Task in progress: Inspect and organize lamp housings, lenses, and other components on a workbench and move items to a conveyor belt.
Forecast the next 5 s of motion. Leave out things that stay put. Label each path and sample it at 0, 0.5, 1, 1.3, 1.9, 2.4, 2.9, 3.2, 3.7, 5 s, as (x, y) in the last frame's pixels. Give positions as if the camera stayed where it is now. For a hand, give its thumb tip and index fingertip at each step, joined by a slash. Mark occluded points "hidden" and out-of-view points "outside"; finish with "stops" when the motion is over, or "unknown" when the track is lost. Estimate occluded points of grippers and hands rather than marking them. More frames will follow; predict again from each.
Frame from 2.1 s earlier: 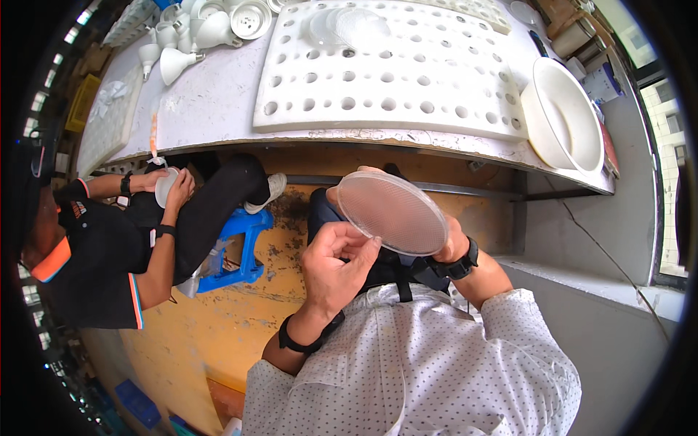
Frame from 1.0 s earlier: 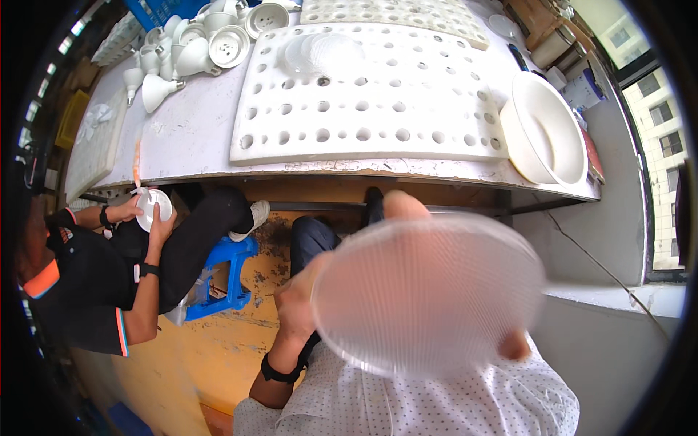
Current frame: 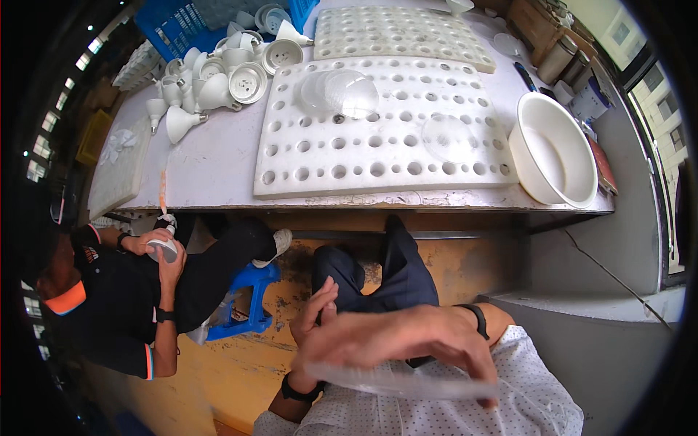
clear textured round lens: (401, 381) (343, 231) (324, 242) (320, 241) (328, 283) (342, 93) (352, 92) (352, 98) stops
clear textured round lens: (447, 138) (447, 138) (447, 138) (447, 138) (447, 138) (447, 138) (447, 138) (444, 131) (453, 130) (385, 246)
left hand: (339, 305)/(337, 293) (336, 305)/(337, 272) (325, 275)/(330, 258) (323, 274)/(326, 257) (355, 341)/(349, 311) (338, 309)/(335, 292) (336, 310)/(335, 296) (343, 311)/(343, 299) (348, 315)/(349, 305) (352, 316)/(352, 306)
right hand: (497, 382)/(354, 323) (356, 280)/(345, 205) (361, 282)/(372, 193) (361, 279)/(365, 198) (368, 346)/(331, 246) (354, 138)/(371, 78) (364, 125)/(382, 81) (442, 155)/(450, 112) (482, 143)/(446, 103) (469, 228)/(365, 204)

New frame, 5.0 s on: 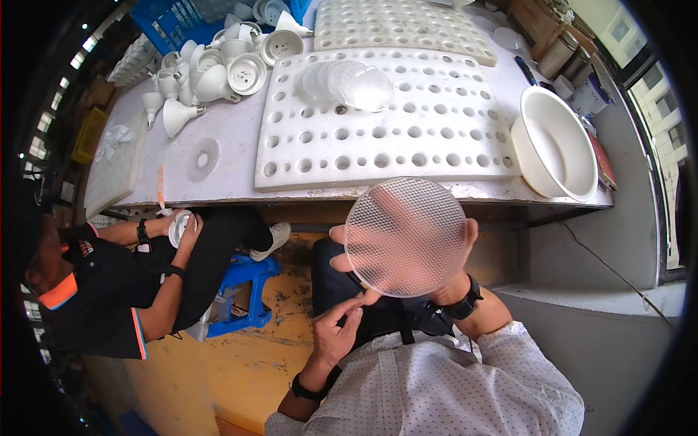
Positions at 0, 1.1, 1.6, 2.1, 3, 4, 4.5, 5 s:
clear textured round lens: (406, 237) (331, 262) (336, 292) (331, 270) (332, 270) (457, 383) (365, 85) (368, 90)
left hand: (357, 309)/(357, 299) (322, 296)/(319, 265) (317, 322)/(311, 283) (310, 292)/(308, 262) (313, 290)/(309, 263) (327, 293)/(332, 277) (329, 307)/(329, 295) (328, 302)/(326, 291)
right hand: (481, 218)/(376, 193) (366, 264)/(356, 235) (379, 300)/(363, 273) (376, 264)/(376, 221) (380, 242)/(378, 253) (538, 396)/(421, 346) (365, 112)/(378, 62) (373, 118)/(391, 69)

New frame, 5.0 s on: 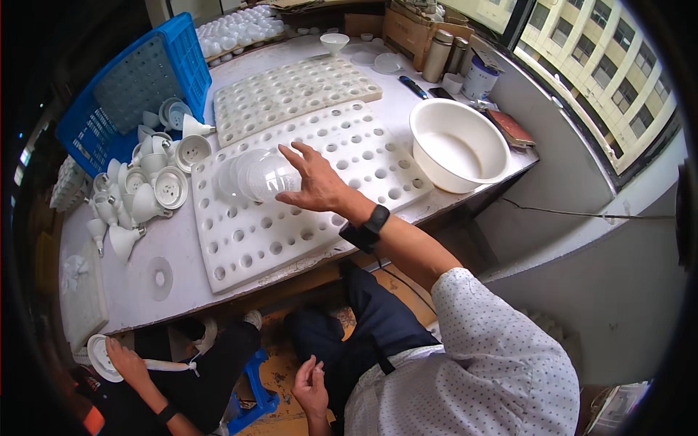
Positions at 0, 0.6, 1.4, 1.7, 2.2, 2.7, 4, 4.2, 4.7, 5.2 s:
white plastic basin with yellow base ring: (459, 145) (524, 155) (520, 200) (522, 198) (536, 165) (484, 134) (479, 151) stops
white plastic sheet: hidden hidden hidden hidden hidden hidden hidden outside (388, 420) (389, 424)
left hand: (317, 368)/(311, 359) (341, 351)/(337, 341) (345, 355)/(342, 345) (347, 355)/(344, 345) (347, 352)/(343, 343) (341, 360)/(335, 351) outside outside (417, 425)/(399, 421) (403, 424)/(394, 420)
right hand: (286, 201)/(287, 150) (544, 180)/(543, 180) (558, 222)/(550, 213) (557, 225)/(550, 215) (548, 194)/(552, 188) (480, 163)/(482, 150) (378, 292)/(366, 293) (372, 301)/(362, 302) (384, 276)/(376, 275) (390, 282)/(382, 281)

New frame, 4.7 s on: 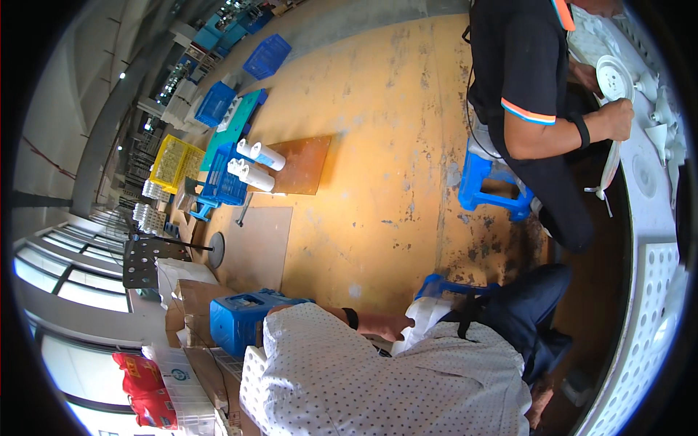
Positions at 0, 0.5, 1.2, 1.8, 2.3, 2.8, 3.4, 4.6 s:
white plastic sheet: (421, 322) (418, 322) (408, 331) hidden hidden hidden hidden hidden
left hand: (400, 346)/(413, 330) (412, 336)/(419, 328) (426, 316)/(425, 312) (444, 311)/(446, 294) (453, 304)/(454, 289) (456, 305)/(455, 291) (462, 292)/(459, 290) (339, 202)/(340, 200)
right hand: (542, 382)/(546, 375) (535, 385)/(539, 378) (555, 357)/(554, 352) outside unknown

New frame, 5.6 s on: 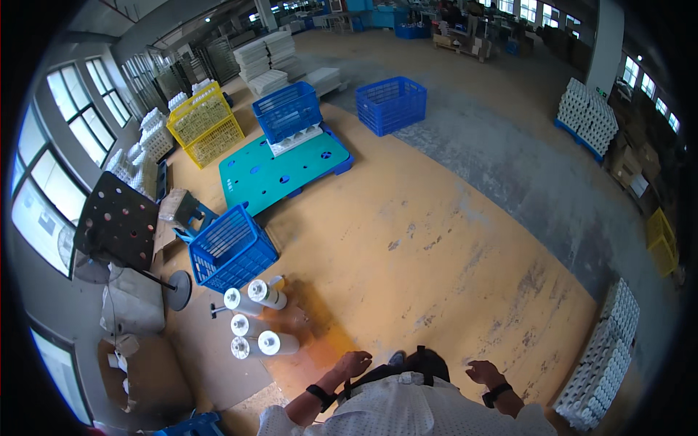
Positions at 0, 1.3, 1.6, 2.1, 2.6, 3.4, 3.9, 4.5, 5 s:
dark blue plastic crate: (392, 105) (392, 105) (394, 110) (397, 101) (399, 88) (404, 71) (377, 54) (342, 46) (333, 49)
left hand: (370, 360)/(369, 357) (328, 163)/(329, 165) (330, 147)/(331, 151) (331, 109)/(330, 112) (321, 77)/(321, 79) (328, 68)/(328, 70) (320, 52)/(320, 54) (304, 55)/(304, 57) (294, 56)/(294, 58)
right hand: (466, 371)/(470, 365) (380, 114)/(380, 114) (367, 125)/(369, 123) (389, 95)/(393, 99) (406, 71)/(405, 73) (405, 58)/(406, 60) (376, 42)/(378, 43) (344, 34)/(344, 35) (332, 38)/(332, 38)

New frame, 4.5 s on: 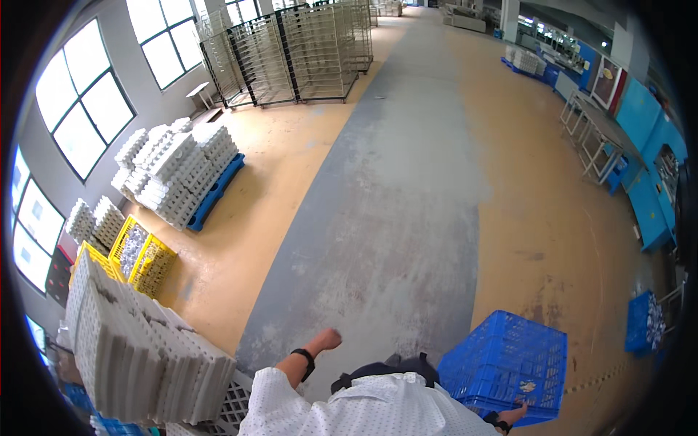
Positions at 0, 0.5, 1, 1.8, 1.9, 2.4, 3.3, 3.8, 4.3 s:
dark blue plastic crate: (506, 367) (518, 277) (522, 201) (515, 137) (517, 131) (507, 100) (490, 67) (488, 62) (485, 52)
left hand: (338, 342)/(337, 341) (369, 262)/(365, 266) (411, 158)/(408, 162) (417, 117)/(415, 120) (427, 105)/(425, 108) (438, 83)/(437, 85) (431, 63)/(430, 64) (431, 59)/(431, 60) (442, 48)/(442, 50)
right hand: (524, 405)/(522, 401) (541, 292)/(544, 285) (550, 203)/(553, 199) (530, 144)/(529, 146) (530, 136)/(528, 137) (518, 105)/(516, 105) (497, 71)/(496, 71) (494, 64)/(493, 65) (489, 55)/(490, 55)

